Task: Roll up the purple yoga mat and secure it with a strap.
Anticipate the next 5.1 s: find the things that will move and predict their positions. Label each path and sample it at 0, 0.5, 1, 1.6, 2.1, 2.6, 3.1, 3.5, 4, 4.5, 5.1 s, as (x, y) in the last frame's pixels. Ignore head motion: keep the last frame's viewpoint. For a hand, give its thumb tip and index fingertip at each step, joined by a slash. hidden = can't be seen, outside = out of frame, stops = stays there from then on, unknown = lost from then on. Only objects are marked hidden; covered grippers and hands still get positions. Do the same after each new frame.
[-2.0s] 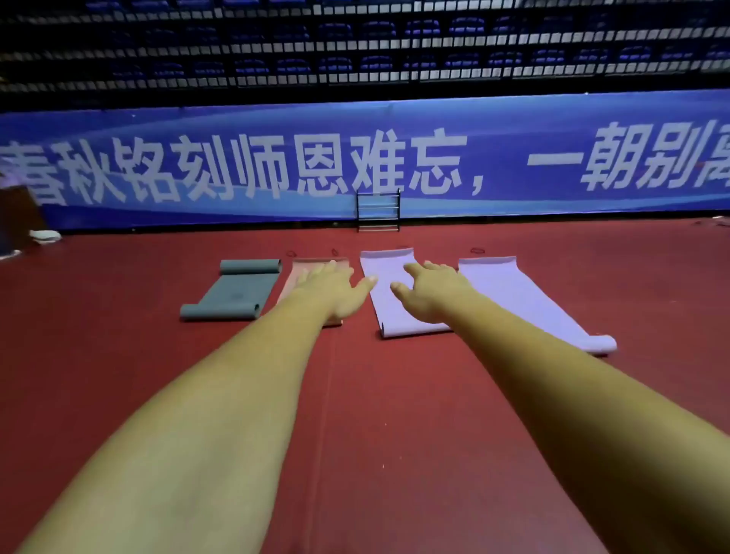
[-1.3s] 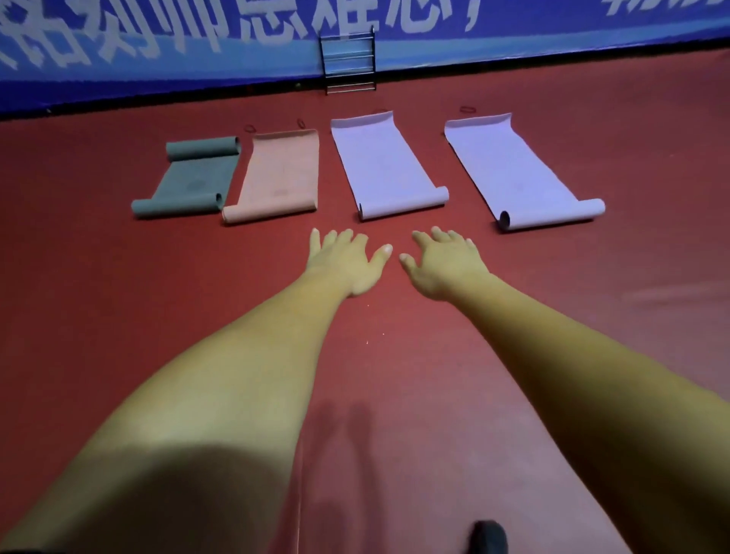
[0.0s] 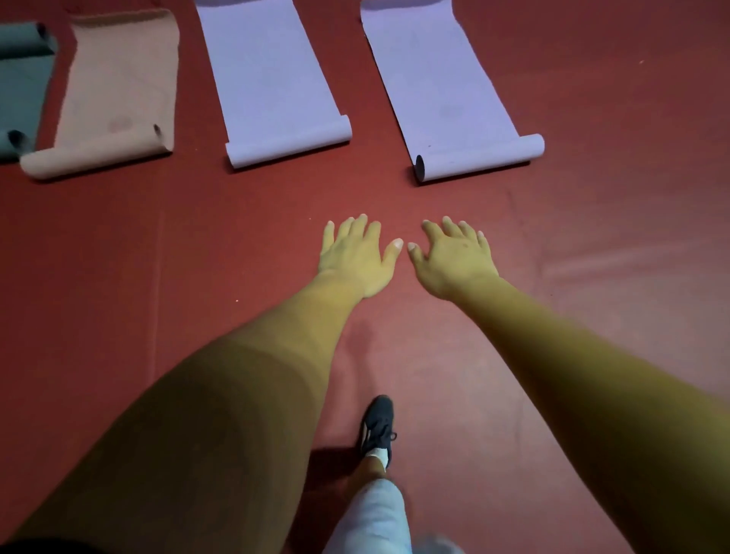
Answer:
purple yoga mat: (441, 91) (441, 91) (441, 91) (441, 91) (464, 148) (473, 157) (481, 172) (479, 179) stops
left hand: (395, 241)/(373, 222) (491, 149)/(469, 144) (532, 118)/(509, 119) (505, 141)/(489, 140) (484, 153)/(471, 147) (491, 167)/(478, 170) (503, 204)/(493, 203) (501, 222)/(492, 215) (507, 229)/(496, 225) (504, 229)/(496, 227) (501, 222)/(493, 224)
right hand: (413, 243)/(427, 220) (509, 149)/(513, 140) (554, 117)/(552, 115) (511, 141)/(509, 140) (493, 152)/(491, 144) (498, 168)/(499, 164) (509, 206)/(509, 200) (511, 223)/(510, 214) (516, 233)/(514, 225) (512, 227)/(511, 226) (509, 223)/(509, 222)

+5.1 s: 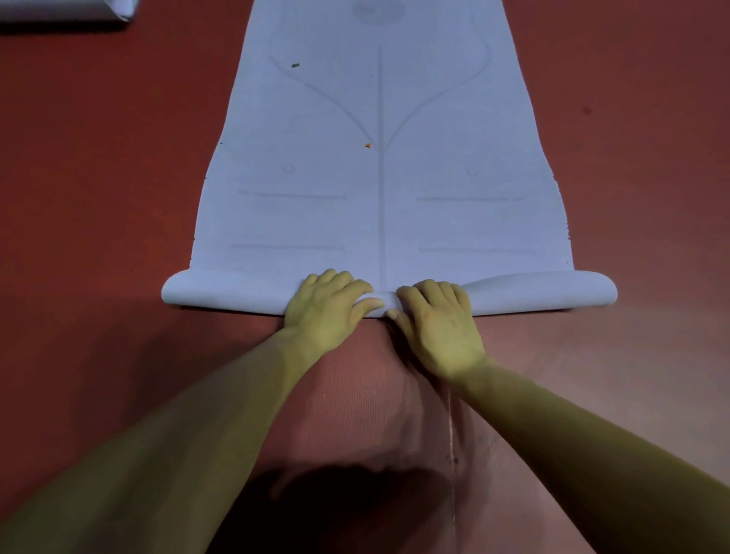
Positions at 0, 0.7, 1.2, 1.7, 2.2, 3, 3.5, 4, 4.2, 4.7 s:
purple yoga mat: (382, 171) (381, 160) (379, 159) (369, 153) (364, 136) (374, 142) (379, 132) (380, 126) stops
left hand: (374, 297)/(362, 293) (378, 290)/(374, 277) (374, 284)/(369, 269) (373, 276)/(369, 260) (360, 263)/(357, 251) (356, 249)/(351, 237) (364, 243)/(358, 225) (368, 245)/(366, 223) (366, 233)/(367, 221) (364, 230)/(363, 217)
right hand: (397, 306)/(407, 299) (409, 299)/(406, 285) (407, 295)/(408, 283) (393, 284)/(398, 274) (395, 268)/(402, 265) (391, 247)/(401, 234) (390, 232)/(402, 226) (389, 238)/(398, 224) (388, 235)/(399, 217) (386, 227)/(395, 214)

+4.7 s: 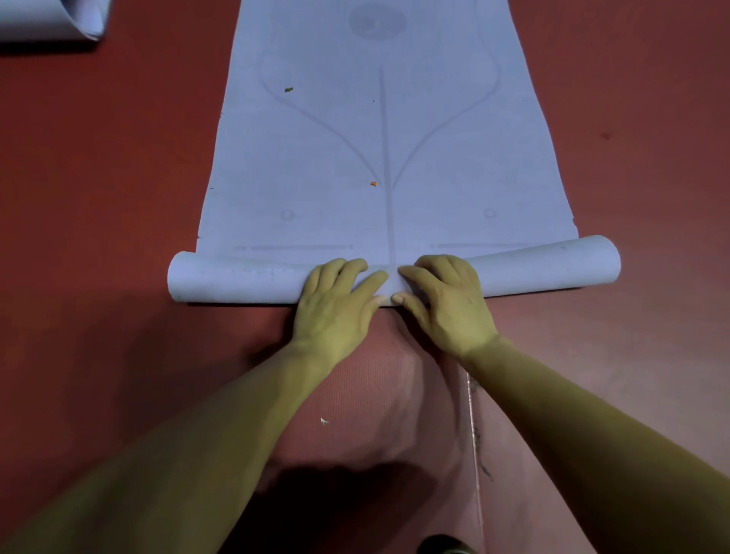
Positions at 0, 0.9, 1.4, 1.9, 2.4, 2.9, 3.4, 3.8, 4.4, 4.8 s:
purple yoga mat: (386, 167) (383, 153) (379, 151) (382, 148) (379, 147) (382, 140) (387, 126) (390, 113) (390, 102) (374, 88)
left hand: (377, 293)/(373, 273) (374, 276)/(369, 256) (373, 260)/(369, 238) (372, 250)/(370, 234) (369, 252)/(369, 231) (370, 234)/(363, 215) (368, 227)/(363, 205) (366, 209)/(362, 193) (364, 201)/(361, 185) (366, 198)/(364, 181)
right hand: (400, 288)/(409, 270) (396, 276)/(405, 257) (396, 264)/(403, 245) (390, 259)/(401, 238) (391, 256)/(400, 237) (390, 241)/(401, 224) (389, 231)/(399, 211) (389, 219)/(399, 199) (385, 214)/(398, 193) (385, 189)/(396, 176)

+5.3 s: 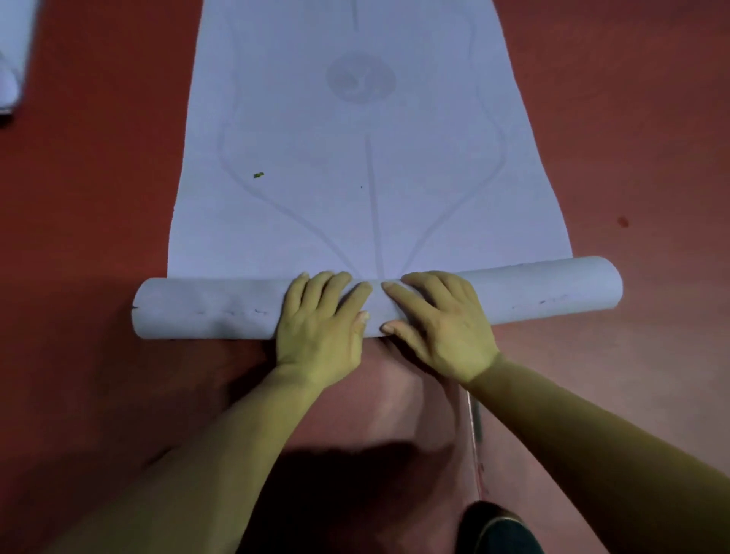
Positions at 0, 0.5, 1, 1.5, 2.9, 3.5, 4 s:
purple yoga mat: (365, 180) (373, 169) (376, 160) (375, 151) (371, 141) (367, 136) (367, 113)
left hand: (358, 310)/(357, 282) (362, 305)/(353, 278) (361, 280)/(349, 256) (362, 266)/(348, 245) (366, 253)/(358, 225) (369, 234)/(356, 212) (365, 225)/(352, 202)
right hand: (388, 317)/(397, 281) (391, 308)/(400, 276) (385, 295)/(396, 259) (387, 288)/(398, 251) (389, 255)/(404, 218) (387, 244)/(401, 206) (384, 232)/(401, 193)

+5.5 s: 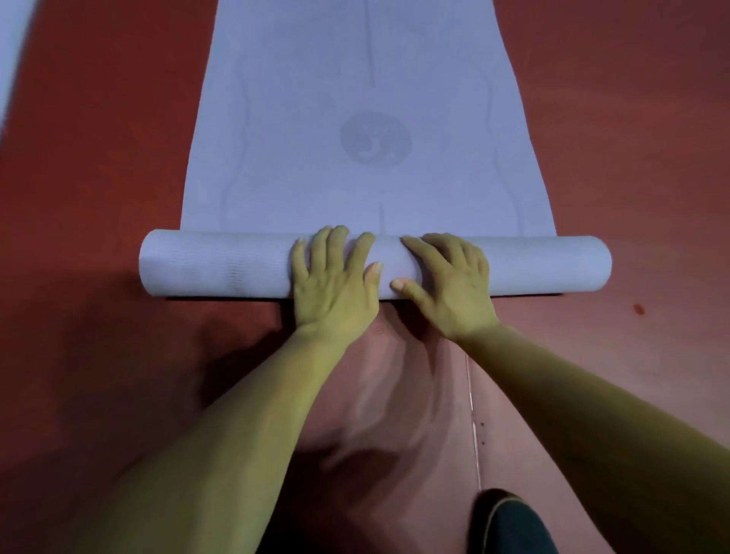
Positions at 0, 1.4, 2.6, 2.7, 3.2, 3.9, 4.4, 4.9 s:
purple yoga mat: (366, 167) (392, 126) (398, 105) (398, 101) (399, 86) (380, 43) (372, 23) (384, 15)
left hand: (370, 264)/(357, 237) (370, 232)/(360, 211) (375, 183)/(366, 168) (378, 173)/(366, 159) (379, 157)/(364, 145) (381, 132)/(370, 113) (376, 108)/(366, 105) (376, 122)/(367, 103)
right hand: (398, 277)/(411, 241) (394, 242)/(421, 207) (401, 212)/(418, 180) (404, 203)/(418, 176) (401, 184)/(424, 160) (399, 148)/(416, 124) (400, 127)/(409, 106) (399, 128)/(410, 103)

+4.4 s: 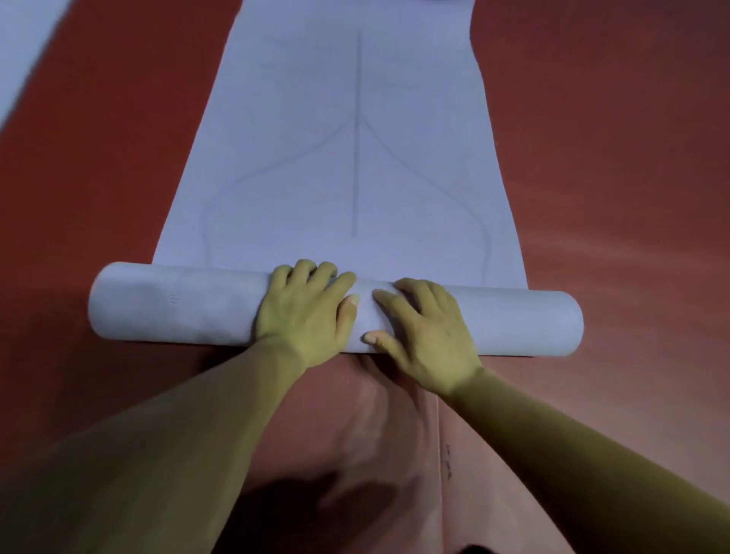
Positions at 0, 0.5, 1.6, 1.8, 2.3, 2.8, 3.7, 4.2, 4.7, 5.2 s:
purple yoga mat: (346, 203) (358, 201) (364, 189) (363, 185) (364, 174) (365, 171) (365, 159) (355, 144) (333, 115) (331, 107)
left hand: (346, 298)/(338, 280) (344, 317)/(337, 286) (350, 289)/(339, 261) (353, 272)/(341, 250) (352, 267)/(342, 242) (353, 260)/(343, 234) (348, 242)/(339, 217) (343, 230)/(339, 203) (335, 209)/(318, 186) (338, 197)/(324, 179)
right hand: (371, 326)/(386, 290) (371, 327)/(388, 289) (370, 301)/(385, 268) (371, 296)/(388, 268) (377, 283)/(394, 251) (375, 271)/(394, 238) (374, 246)/(394, 215) (369, 234)/(392, 204) (362, 207)/(383, 184) (359, 212)/(370, 177)

